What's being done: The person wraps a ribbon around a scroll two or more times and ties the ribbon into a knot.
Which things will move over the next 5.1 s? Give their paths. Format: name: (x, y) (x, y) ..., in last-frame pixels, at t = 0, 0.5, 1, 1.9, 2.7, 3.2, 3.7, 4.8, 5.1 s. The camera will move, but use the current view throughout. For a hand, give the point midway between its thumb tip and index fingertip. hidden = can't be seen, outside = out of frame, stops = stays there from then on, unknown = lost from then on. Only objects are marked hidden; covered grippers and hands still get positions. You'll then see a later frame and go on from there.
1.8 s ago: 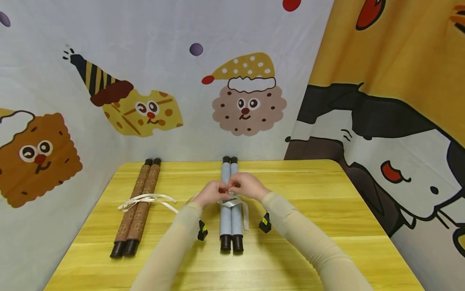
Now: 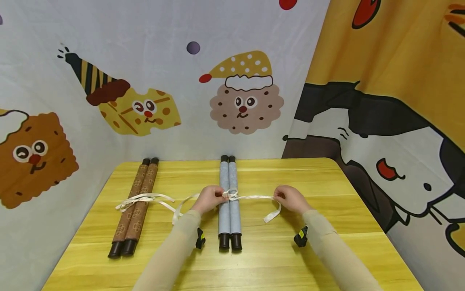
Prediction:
right hand: (276, 199) (276, 209) (252, 200) (244, 211) (240, 198) (238, 195) stops

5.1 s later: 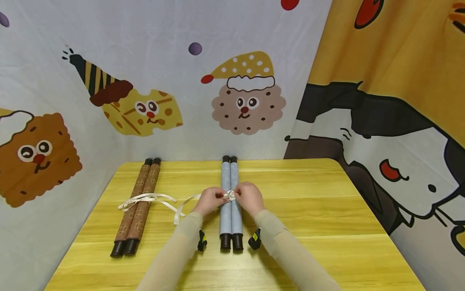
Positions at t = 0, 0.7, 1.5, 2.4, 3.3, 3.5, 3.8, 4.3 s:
left hand: (229, 201) (221, 188) (229, 193) (231, 194) (225, 191) (226, 191) (229, 192) (229, 194)

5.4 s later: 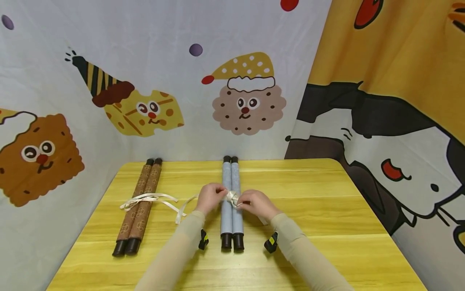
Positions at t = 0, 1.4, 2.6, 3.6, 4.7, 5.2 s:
light blue scroll: (232, 203) (232, 203) (229, 203) (230, 202) (228, 202) (206, 196)
cream ribbon: (232, 198) (228, 199) (228, 199) (238, 204) (238, 209) (216, 205)
left hand: (228, 192) (204, 192) (199, 192) (233, 193) (234, 202) (209, 193)
right hand: (238, 208) (245, 208) (251, 204) (260, 192) (259, 195) (264, 194)

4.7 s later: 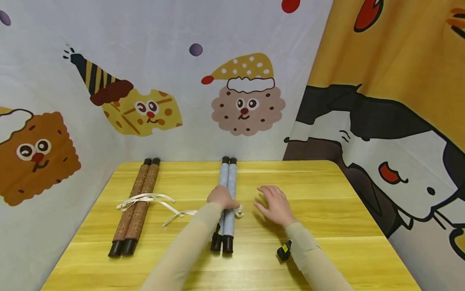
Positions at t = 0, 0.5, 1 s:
light blue scroll: (226, 203) (204, 197) (173, 200)
cream ribbon: (236, 210) (214, 206) (183, 207)
left hand: (232, 203) (207, 194) (175, 195)
right hand: (257, 197) (262, 195) (277, 188)

